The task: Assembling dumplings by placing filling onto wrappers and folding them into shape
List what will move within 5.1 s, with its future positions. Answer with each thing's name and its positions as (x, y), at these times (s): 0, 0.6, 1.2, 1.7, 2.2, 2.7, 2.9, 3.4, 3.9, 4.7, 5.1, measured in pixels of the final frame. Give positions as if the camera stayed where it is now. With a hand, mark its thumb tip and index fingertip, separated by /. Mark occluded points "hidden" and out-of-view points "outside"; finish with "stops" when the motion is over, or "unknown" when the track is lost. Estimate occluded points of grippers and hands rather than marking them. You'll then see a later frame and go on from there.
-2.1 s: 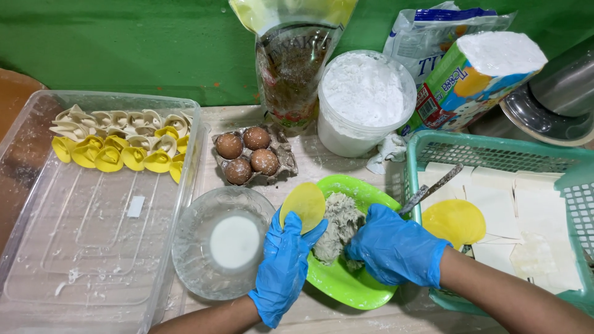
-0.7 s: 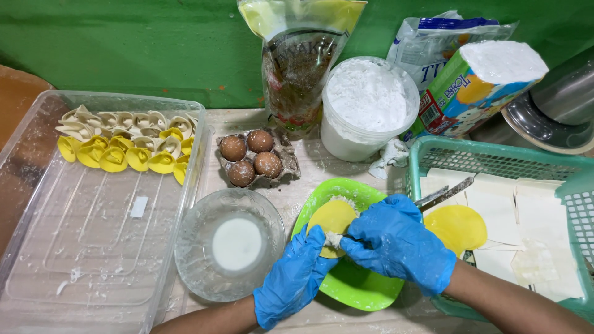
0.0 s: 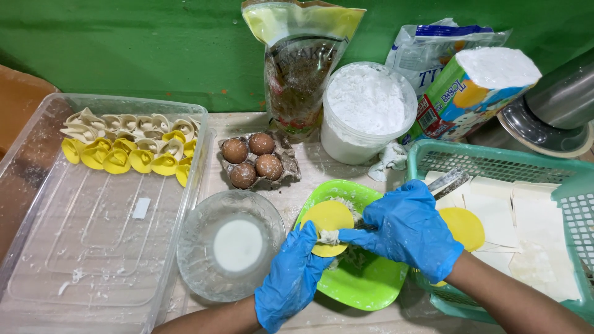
yellow dumpling wrapper: (327, 227) (318, 220) (329, 220) (335, 231) (331, 233) (309, 222) stops
metal fork: (394, 210) (387, 221) (376, 248) stops
left hand: (309, 224)/(330, 214) (299, 222)/(310, 201) (315, 230)/(336, 216) (330, 245)/(340, 230) (348, 254)/(353, 230) (324, 234)/(317, 208) (321, 235)/(311, 210) (322, 233)/(313, 211) (320, 231)/(308, 204) (317, 234)/(305, 209) (315, 234)/(307, 210)
right hand: (340, 237)/(383, 235) (354, 263)/(367, 253) (322, 252)/(338, 236) (329, 236)/(345, 243) (338, 227)/(347, 235) (344, 213)/(366, 228) (342, 224)/(335, 225) (349, 217)/(333, 211) (356, 205)/(332, 197) (341, 219)/(324, 207) (376, 222)/(334, 198)

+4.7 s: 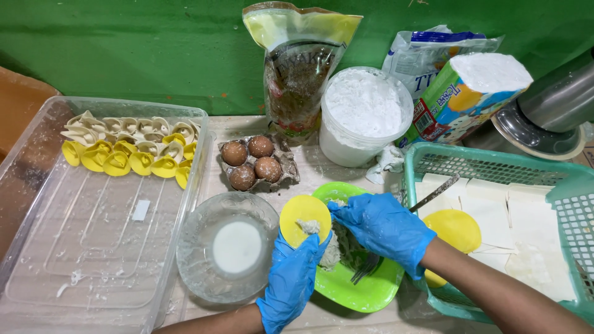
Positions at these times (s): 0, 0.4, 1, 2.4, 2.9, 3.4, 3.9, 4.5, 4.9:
yellow dumpling wrapper: (305, 221) (305, 221) (319, 224) (328, 229) (328, 230) (324, 227) (327, 229) (327, 229) (310, 221)
metal fork: (375, 253) (375, 253) (375, 253) (370, 222) (367, 215) (375, 215) (372, 214) (380, 198) (384, 217)
left hand: (317, 235)/(304, 211) (314, 236)/(306, 212) (330, 241)/(320, 209) (343, 245)/(343, 214) (341, 246)/(338, 212) (340, 242)/(332, 211) (342, 245)/(338, 213) (336, 245)/(329, 214) (323, 238)/(308, 208)
right hand: (340, 220)/(323, 209) (375, 223)/(333, 199) (361, 212)/(336, 187) (373, 205)/(346, 213) (364, 207)/(342, 209) (392, 204)/(355, 207) (379, 203)/(348, 211) (391, 201)/(370, 190) (393, 220)/(370, 214)

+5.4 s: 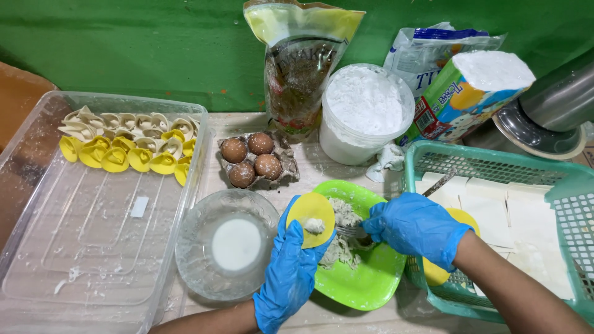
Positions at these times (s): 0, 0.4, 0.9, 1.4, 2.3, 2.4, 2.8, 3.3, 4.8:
yellow dumpling wrapper: (311, 220) (319, 221) (320, 229) (317, 226) (317, 233) (316, 233) (323, 235) (323, 233) (330, 240)
metal fork: (385, 230) (402, 224) stops
left hand: (295, 223)/(296, 200) (299, 223)/(305, 201) (308, 229)/(320, 201) (300, 223)/(322, 205) (313, 230)/(322, 208) (316, 229)/(328, 206) (306, 229)/(329, 211) (303, 230)/(320, 220) (338, 242)/(343, 219)
right hand: (389, 230)/(375, 234) (382, 197)/(347, 182) (330, 252)/(322, 199) (325, 243)/(315, 209) (321, 252)/(309, 237) (319, 252)/(309, 243) (324, 274)/(314, 207) (330, 267)/(312, 227) (332, 245)/(327, 199)

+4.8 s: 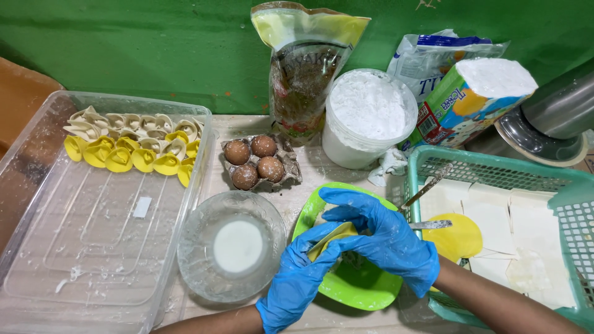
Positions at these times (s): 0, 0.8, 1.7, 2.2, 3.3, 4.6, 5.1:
yellow dumpling wrapper: (332, 241) (333, 243) (326, 240) (330, 242) (232, 221) (276, 258) (266, 261)
left hand: (341, 243)/(345, 221) (344, 255)/(339, 230) (322, 238)/(315, 233) (333, 246)/(331, 228) (219, 222)/(213, 194) (274, 253)/(275, 236) (261, 251)/(263, 234)
right hand: (334, 246)/(329, 201) (343, 240)/(332, 221) (345, 231)/(338, 203) (333, 254)/(318, 214) (276, 225)/(275, 223) (291, 248)/(274, 240) (289, 261)/(281, 242)

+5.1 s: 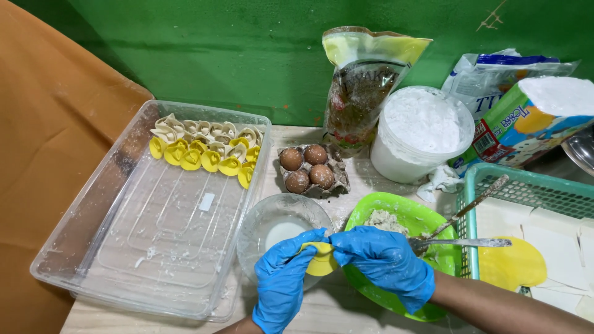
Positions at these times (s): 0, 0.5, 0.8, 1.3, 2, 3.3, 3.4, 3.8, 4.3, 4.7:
yellow dumpling wrapper: (319, 258) (331, 263) (334, 266) (289, 218) (297, 223) (316, 238) (317, 242) (324, 249) (326, 252) (327, 255)
left hand: (315, 248)/(317, 233) (333, 256)/(330, 238) (329, 253)/(335, 240) (277, 222)/(276, 200) (291, 220)/(292, 203) (314, 235)/(313, 215) (318, 237)/(319, 220) (323, 247)/(323, 226) (326, 250)/(334, 237) (325, 249)/(332, 241)
right hand: (341, 260)/(335, 241) (340, 255)/(354, 258) (344, 263)/(342, 252) (337, 233)/(344, 242) (321, 226)/(318, 224) (327, 239)/(326, 238) (333, 244)/(330, 239) (339, 234)/(331, 244) (341, 237)/(332, 243) (332, 234)/(324, 240)

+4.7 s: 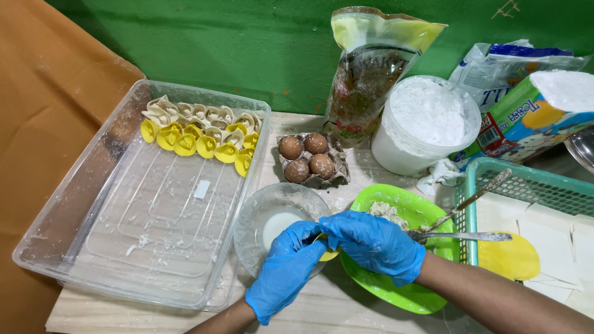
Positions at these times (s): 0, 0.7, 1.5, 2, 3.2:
yellow dumpling wrapper: (326, 248) (323, 242) (308, 232) (218, 166) (210, 156)
left hand: (325, 242)/(332, 234) (327, 240)/(319, 207) (316, 234)/(306, 200) (203, 184)/(198, 167) (254, 197)/(235, 156)
right hand: (332, 227)/(323, 233) (331, 226)/(327, 207) (317, 229)/(310, 224) (216, 149)/(228, 149) (263, 188)/(270, 127)

